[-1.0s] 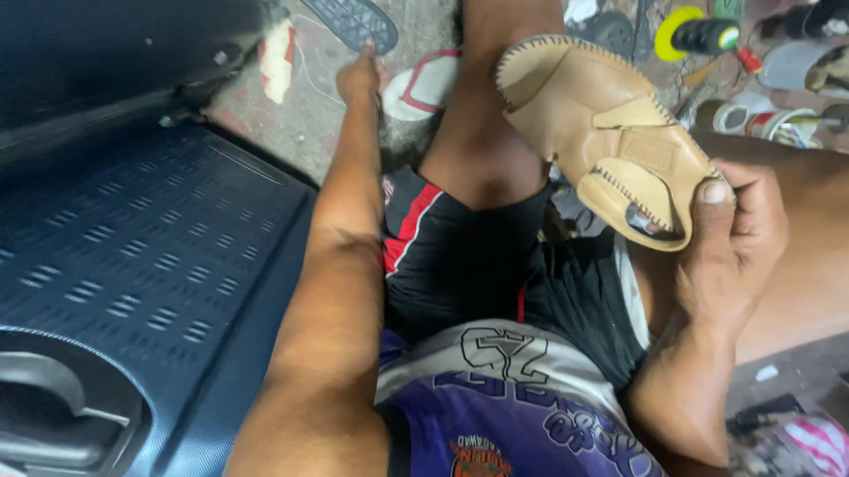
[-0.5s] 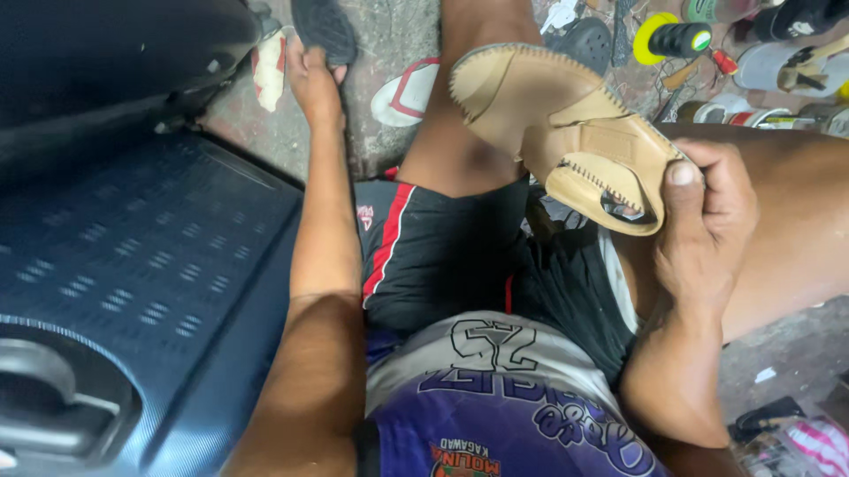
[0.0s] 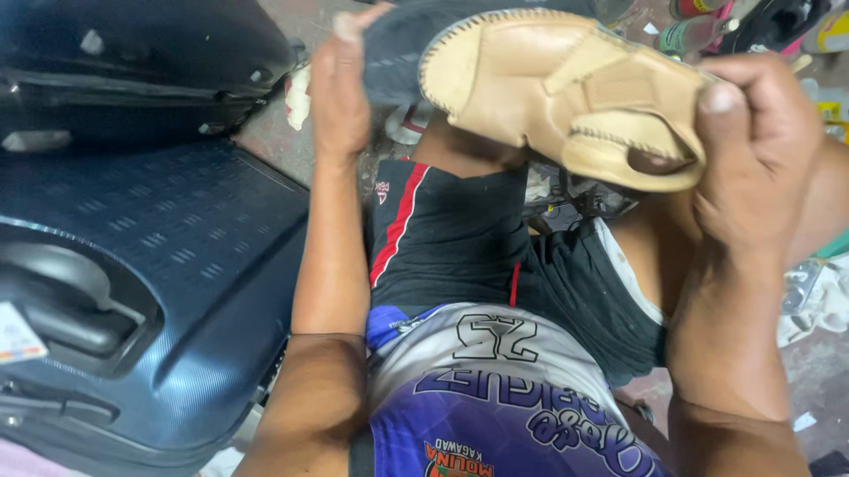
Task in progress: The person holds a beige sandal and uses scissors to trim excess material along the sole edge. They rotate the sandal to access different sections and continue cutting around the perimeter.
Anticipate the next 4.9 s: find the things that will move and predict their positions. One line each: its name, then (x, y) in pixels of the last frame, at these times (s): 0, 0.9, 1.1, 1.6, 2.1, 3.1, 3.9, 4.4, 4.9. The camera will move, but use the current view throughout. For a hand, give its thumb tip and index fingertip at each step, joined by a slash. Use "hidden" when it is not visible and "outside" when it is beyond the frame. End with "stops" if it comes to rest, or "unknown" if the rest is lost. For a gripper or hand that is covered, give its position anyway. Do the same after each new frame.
beige leather sandal upper: (564, 95) (469, 144) (470, 136) (478, 124) (575, 105) (538, 42) (542, 31) (535, 34) (539, 42)
black rubber sole: (411, 50) (480, 99) (487, 96) (511, 102) (534, 107) hidden hidden hidden hidden
left hand: (342, 31)/(380, 16) (372, 78)/(434, 80) (363, 71)/(426, 72) (393, 69)/(409, 87) (456, 34)/(472, 34) outside unknown
right hand: (713, 82)/(697, 95) (550, 140)/(553, 142) (547, 134)/(553, 135) (544, 129)/(557, 130) (578, 122)/(547, 123) (538, 149)/(616, 57) (554, 94)/(575, 48) (573, 76)/(579, 39) (570, 82)/(576, 73)

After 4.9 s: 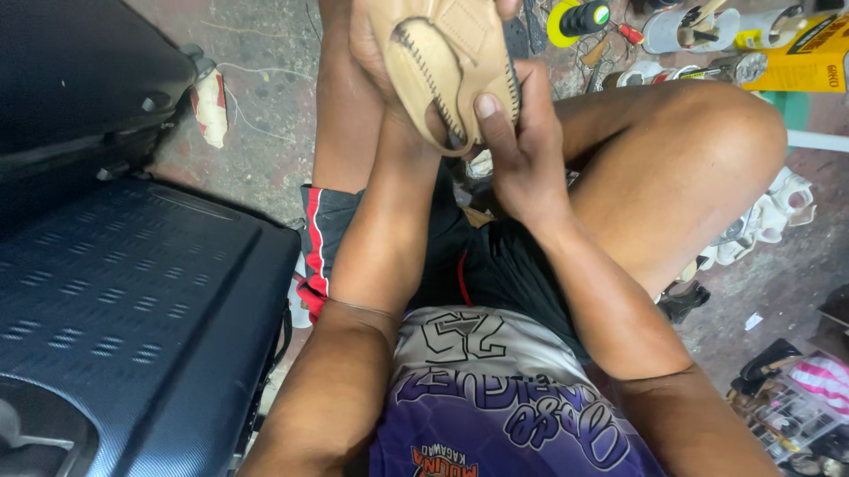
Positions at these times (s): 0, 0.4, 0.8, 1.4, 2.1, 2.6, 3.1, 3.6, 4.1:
beige leather sandal upper: (448, 53) (476, 26) (513, 21) (491, 21) (490, 33) (493, 51) (550, 56) (616, 56) (601, 68)
black rubber sole: hidden (550, 34) (587, 42) (559, 31) (560, 50) (545, 58) (558, 63) (569, 68) (553, 80)
left hand: outside outside (414, 2)/outside outside (513, 11)/outside (487, 3)/outside (462, 14)/outside (570, 49)/outside (555, 36)/(558, 28)
right hand: (486, 97)/(491, 82) (523, 89)/(540, 65) (555, 81)/(557, 66) (527, 102)/(552, 73) (528, 81)/(555, 52) (536, 103)/(559, 49) (599, 75)/(565, 45) (607, 81)/(567, 60) (591, 78)/(549, 71)

